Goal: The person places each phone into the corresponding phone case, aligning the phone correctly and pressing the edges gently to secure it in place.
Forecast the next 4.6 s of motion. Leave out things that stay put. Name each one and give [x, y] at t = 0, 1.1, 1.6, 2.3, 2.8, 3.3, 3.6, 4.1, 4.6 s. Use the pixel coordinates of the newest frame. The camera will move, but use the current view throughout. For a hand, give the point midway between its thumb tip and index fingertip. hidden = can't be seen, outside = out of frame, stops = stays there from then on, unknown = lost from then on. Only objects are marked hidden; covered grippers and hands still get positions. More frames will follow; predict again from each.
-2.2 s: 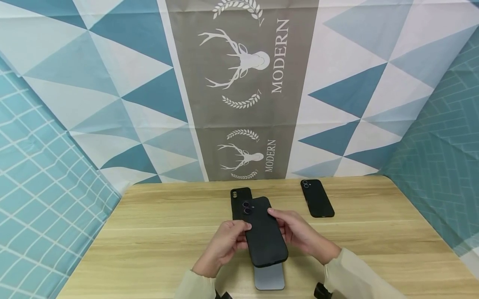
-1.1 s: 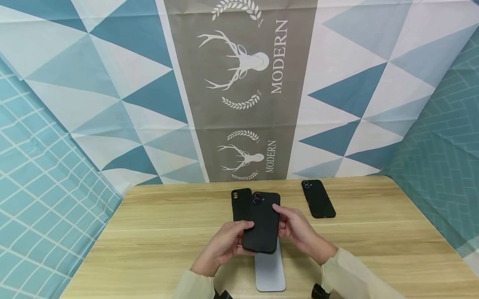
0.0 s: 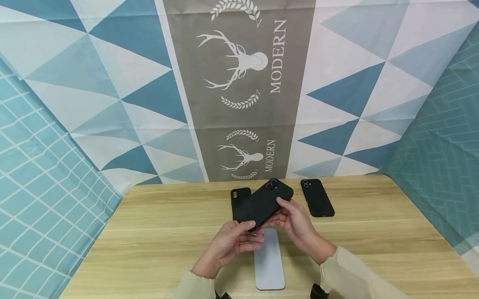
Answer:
phone in black case: [263, 204] [256, 203] [252, 198] [240, 202] [239, 203] [240, 203] [242, 204] [249, 200] [252, 201]
left hand: [255, 228] [233, 220] [235, 210] [252, 211] [251, 211] [253, 212] [253, 212] [245, 209] [250, 212]
right hand: [272, 201] [279, 209] [274, 207] [264, 212] [265, 214] [265, 214] [262, 216] [270, 210] [259, 218]

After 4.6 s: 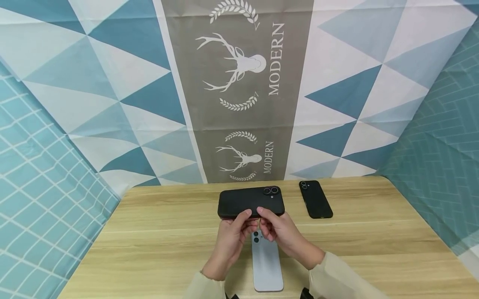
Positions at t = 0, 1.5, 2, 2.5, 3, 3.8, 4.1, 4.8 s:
phone in black case: [251, 202] [262, 199] [264, 201] [268, 203] [268, 204] [269, 202] [269, 202] [263, 197]
left hand: [248, 214] [237, 213] [241, 215] [241, 217] [244, 219] [248, 222] stops
right hand: [257, 219] [259, 217] [253, 219] [257, 220] [255, 221] [255, 222] [255, 223] [261, 208]

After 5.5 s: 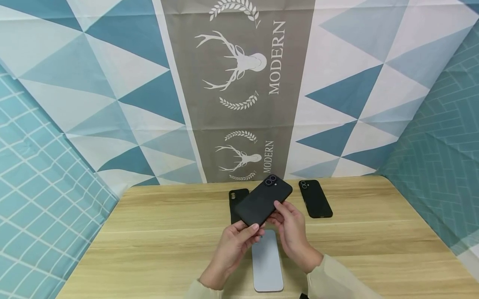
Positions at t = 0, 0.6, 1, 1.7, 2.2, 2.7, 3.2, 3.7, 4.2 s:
phone in black case: [263, 201] [266, 207] [275, 210] [290, 211] [291, 203] stops
left hand: [257, 227] [263, 237] [252, 226] [229, 212] stops
right hand: [270, 203] [274, 204] [285, 203] [298, 203] [299, 196] [295, 195] [292, 193] [288, 198] [289, 200]

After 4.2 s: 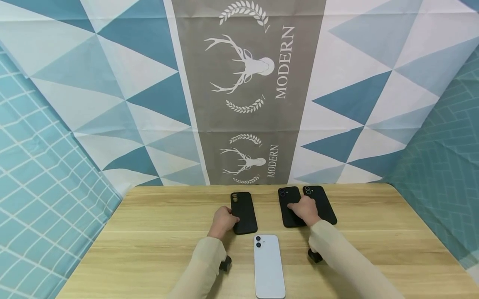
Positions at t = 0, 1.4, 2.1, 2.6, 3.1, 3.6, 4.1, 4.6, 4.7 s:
right hand: [293, 205] [290, 209] [292, 212] [292, 213] [273, 232] [267, 246] stops

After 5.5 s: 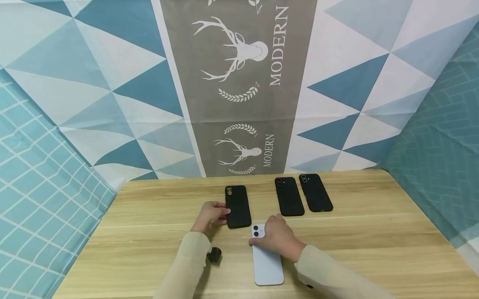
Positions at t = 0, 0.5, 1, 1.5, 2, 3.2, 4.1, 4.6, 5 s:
black phone case: [238, 206] [238, 205] [239, 206] [238, 206] [239, 205] [228, 201] [241, 213] [248, 219] [253, 223]
white phone: [267, 255] [268, 255] [270, 255] [272, 254] [273, 255] [273, 253] [271, 236] [272, 231] [274, 229]
left hand: [223, 210] [224, 210] [224, 210] [224, 209] [224, 210] [212, 206] [224, 218] [232, 223] [236, 227]
right hand: [256, 236] [256, 235] [256, 235] [260, 226] [268, 228] [270, 231] [273, 214] [270, 209] [268, 207]

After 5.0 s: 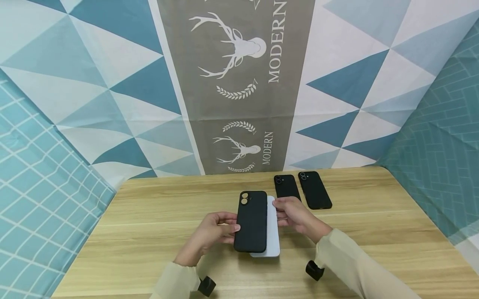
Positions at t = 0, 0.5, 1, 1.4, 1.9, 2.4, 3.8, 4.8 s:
black phone case: [251, 221] [254, 225] [258, 225] [259, 224] [259, 223] [259, 224] [261, 235] [242, 201]
white phone: [272, 227] [274, 226] [275, 227] [275, 226] [260, 225] [259, 224] [261, 235] [242, 201]
left hand: [235, 225] [237, 227] [241, 228] [243, 228] [242, 227] [243, 228] [242, 222] [220, 207]
right hand: [267, 205] [267, 204] [268, 203] [269, 203] [265, 201] [263, 204] [254, 211] [251, 223]

